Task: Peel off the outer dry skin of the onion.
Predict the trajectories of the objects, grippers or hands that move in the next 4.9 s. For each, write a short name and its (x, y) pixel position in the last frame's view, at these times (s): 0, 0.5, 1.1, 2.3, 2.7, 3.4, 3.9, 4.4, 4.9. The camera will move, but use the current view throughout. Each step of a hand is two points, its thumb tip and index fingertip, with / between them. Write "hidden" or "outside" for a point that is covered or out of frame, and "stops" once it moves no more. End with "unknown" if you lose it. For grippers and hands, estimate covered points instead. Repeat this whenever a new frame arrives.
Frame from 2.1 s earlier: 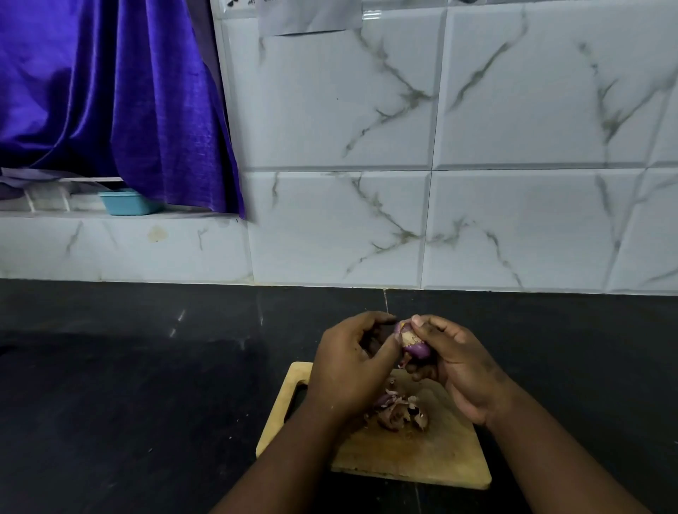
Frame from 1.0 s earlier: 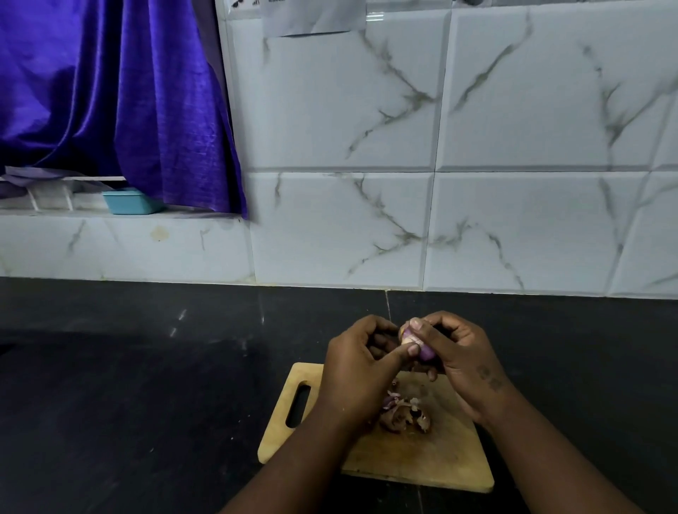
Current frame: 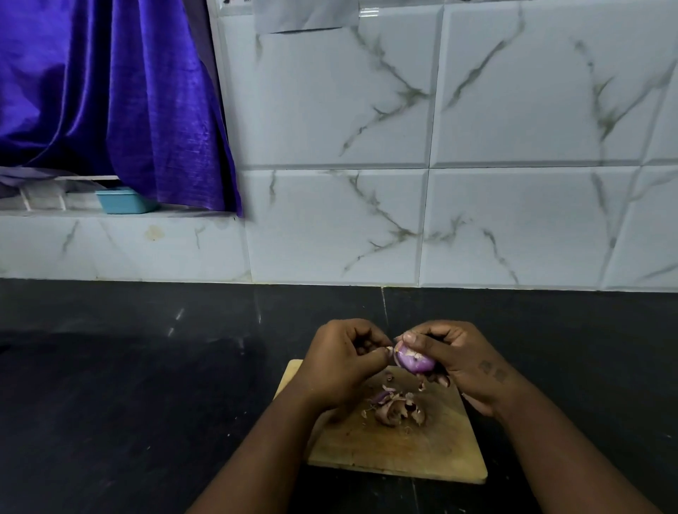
small red onion: (414, 356) (419, 337) (410, 332) (412, 352) (407, 332) (395, 341) (392, 340) (399, 343) (408, 331)
purple piece of onion skin: hidden hidden hidden (356, 316) (380, 367) stops
left hand: (384, 354)/(391, 351) (385, 357)/(393, 373) (400, 332)/(404, 322) (345, 316)/(354, 337) (378, 329)/(391, 318) (370, 323)/(384, 327) (359, 323)/(373, 329) (382, 330)/(390, 324) (377, 321)/(393, 315)
right hand: (410, 336)/(400, 341) (424, 314)/(408, 322) (413, 319)/(397, 325) (410, 333)/(392, 341) (416, 322)/(393, 323) (408, 331)/(394, 325) (404, 337)/(395, 320) (406, 331)/(395, 322) (418, 320)/(401, 318)

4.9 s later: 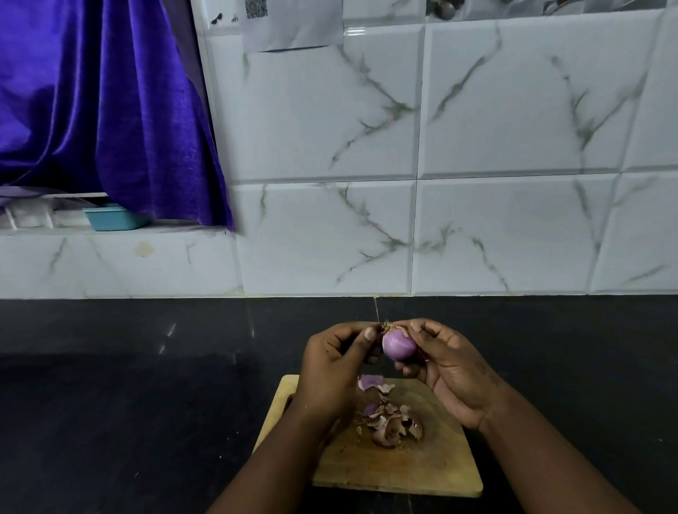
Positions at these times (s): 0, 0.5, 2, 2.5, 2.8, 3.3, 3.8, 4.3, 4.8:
left hand: (369, 335)/(384, 328) (377, 343)/(387, 331) (384, 342)/(388, 336) (380, 342)/(383, 342) (367, 340)/(375, 344) (373, 328)/(376, 339) (366, 333)/(380, 341) (379, 338)/(382, 347) (361, 337)/(371, 348)
right hand: (409, 332)/(393, 331) (407, 333)/(391, 332) (412, 328)/(393, 321) (392, 342)/(388, 324) (394, 338)/(384, 327) (405, 336)/(389, 321) (402, 335)/(389, 320) (394, 338)/(388, 321) (415, 327)/(389, 328)

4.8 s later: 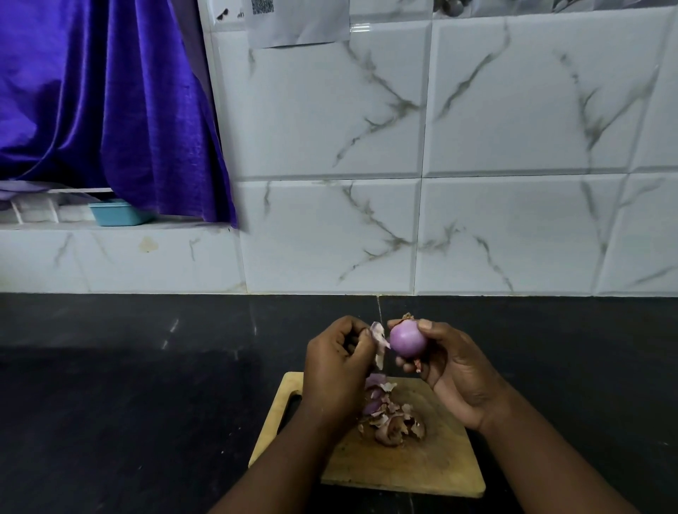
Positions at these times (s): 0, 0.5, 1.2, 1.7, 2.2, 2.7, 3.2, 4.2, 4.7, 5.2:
small red onion: (408, 338) (420, 330) (409, 337) (407, 335) (403, 341) (405, 344) (403, 345) (404, 343) (406, 336) (409, 341)
pale strip of onion skin: (379, 343) (369, 361) hidden hidden hidden hidden hidden hidden hidden hidden
left hand: (364, 335)/(374, 346) (358, 339)/(362, 361) (382, 342)/(386, 337) (384, 343)/(388, 337) (394, 344)/(389, 326) (384, 344)/(389, 334) (380, 342)/(388, 337) (385, 343)/(390, 337) (388, 343)/(389, 336) (359, 337)/(364, 338)
right hand: (419, 325)/(392, 327) (434, 318)/(398, 315) (420, 320)/(391, 324) (420, 320)/(391, 323) (412, 322)/(388, 330) (411, 324)/(395, 327) (410, 325)/(398, 333) (411, 323)/(405, 329) (415, 319)/(405, 320) (417, 319)/(406, 326)

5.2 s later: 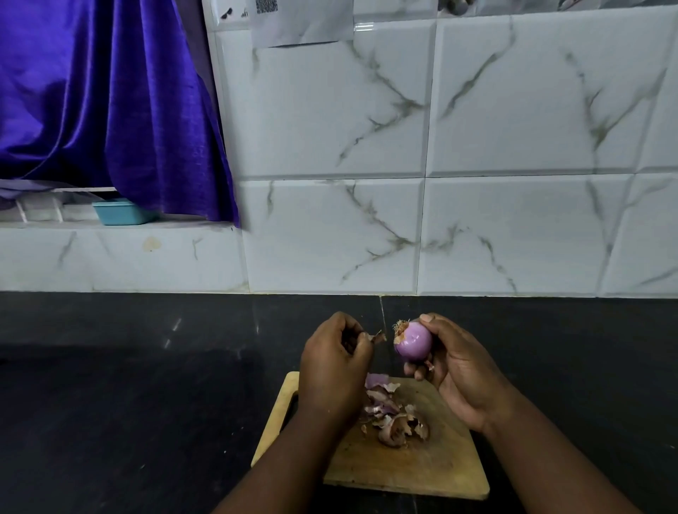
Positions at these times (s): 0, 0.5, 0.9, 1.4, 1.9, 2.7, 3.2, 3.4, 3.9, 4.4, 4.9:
small red onion: (413, 341) (409, 346) (409, 346) (412, 344) (409, 345) (407, 347) (398, 350) (400, 350) (409, 327) (407, 332) (407, 348)
left hand: (362, 337)/(368, 338) (392, 342)/(394, 346) (384, 345)/(392, 347) (393, 343)/(398, 346) (384, 346)/(393, 348) (394, 338)/(391, 334) (377, 337)/(386, 337) (368, 336)/(381, 343) (373, 338)/(378, 338) (387, 348)/(393, 334) (385, 356)/(394, 355)
right hand: (421, 319)/(409, 327) (414, 325)/(402, 335) (416, 326)/(403, 335) (418, 324)/(406, 332) (415, 324)/(404, 332) (412, 327)/(402, 337) (401, 332)/(394, 345) (407, 326)/(395, 341) (416, 322)/(406, 312) (414, 328)/(401, 322) (410, 339)/(389, 342)

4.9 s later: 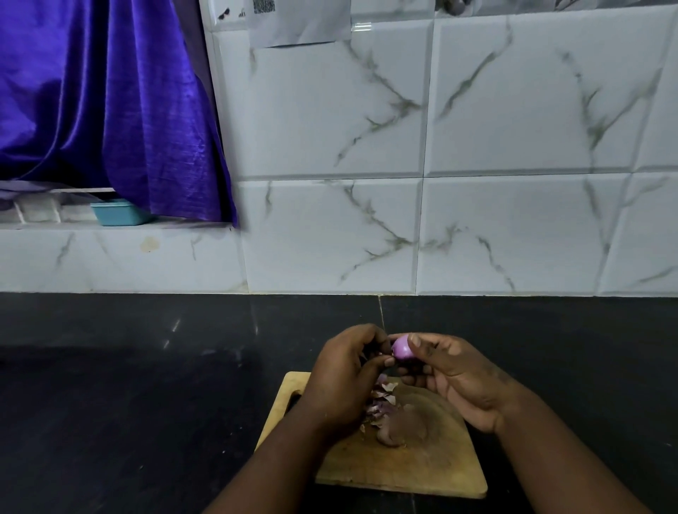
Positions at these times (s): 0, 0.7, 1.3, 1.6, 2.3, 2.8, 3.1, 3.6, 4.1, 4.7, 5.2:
small red onion: (405, 348) (405, 338) (409, 357) (406, 345) (401, 344) (401, 338) (398, 338) (399, 335) (387, 344) (388, 346) (384, 349)
left hand: (383, 356)/(393, 355) (378, 344)/(388, 333) (390, 358)/(386, 314) (386, 351)/(371, 307) (378, 335)/(374, 316) (396, 345)/(387, 335) (381, 343)/(383, 337) (382, 341)/(385, 337) (363, 331)/(370, 323) (367, 340)/(375, 336) (363, 342)/(372, 340)
right hand: (408, 339)/(387, 342) (409, 320)/(394, 335) (401, 330)/(387, 359) (395, 330)/(398, 351) (409, 322)/(384, 342) (412, 320)/(385, 334) (409, 319)/(384, 332) (410, 319)/(384, 329) (385, 352)/(382, 325) (378, 369)/(384, 330) (375, 367)/(376, 337)

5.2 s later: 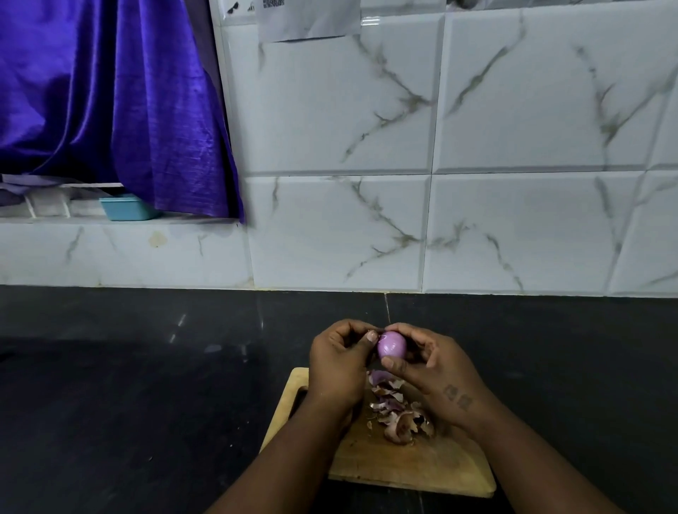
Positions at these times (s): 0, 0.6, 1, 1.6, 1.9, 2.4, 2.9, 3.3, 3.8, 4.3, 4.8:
small red onion: (392, 347) (388, 341) (378, 345) (396, 342) (395, 345) (394, 340) (404, 345) (406, 347) (409, 346) (398, 343) (413, 354)
left hand: (370, 339)/(379, 337) (366, 329)/(380, 327) (360, 328)/(366, 325) (380, 341)/(375, 316) (380, 344)/(377, 315) (378, 338)/(365, 298) (376, 335)/(389, 343) (380, 343)/(382, 353) (387, 364)/(371, 371) (376, 321)/(400, 339) (355, 334)/(385, 346)
right hand: (383, 364)/(384, 334) (384, 360)/(387, 318) (376, 364)/(377, 317) (390, 364)/(392, 317) (392, 367)/(392, 318) (388, 360)/(392, 315) (389, 359)/(402, 335) (388, 361)/(403, 334) (400, 344)/(402, 337) (401, 324)/(390, 341) (424, 333)/(398, 350)

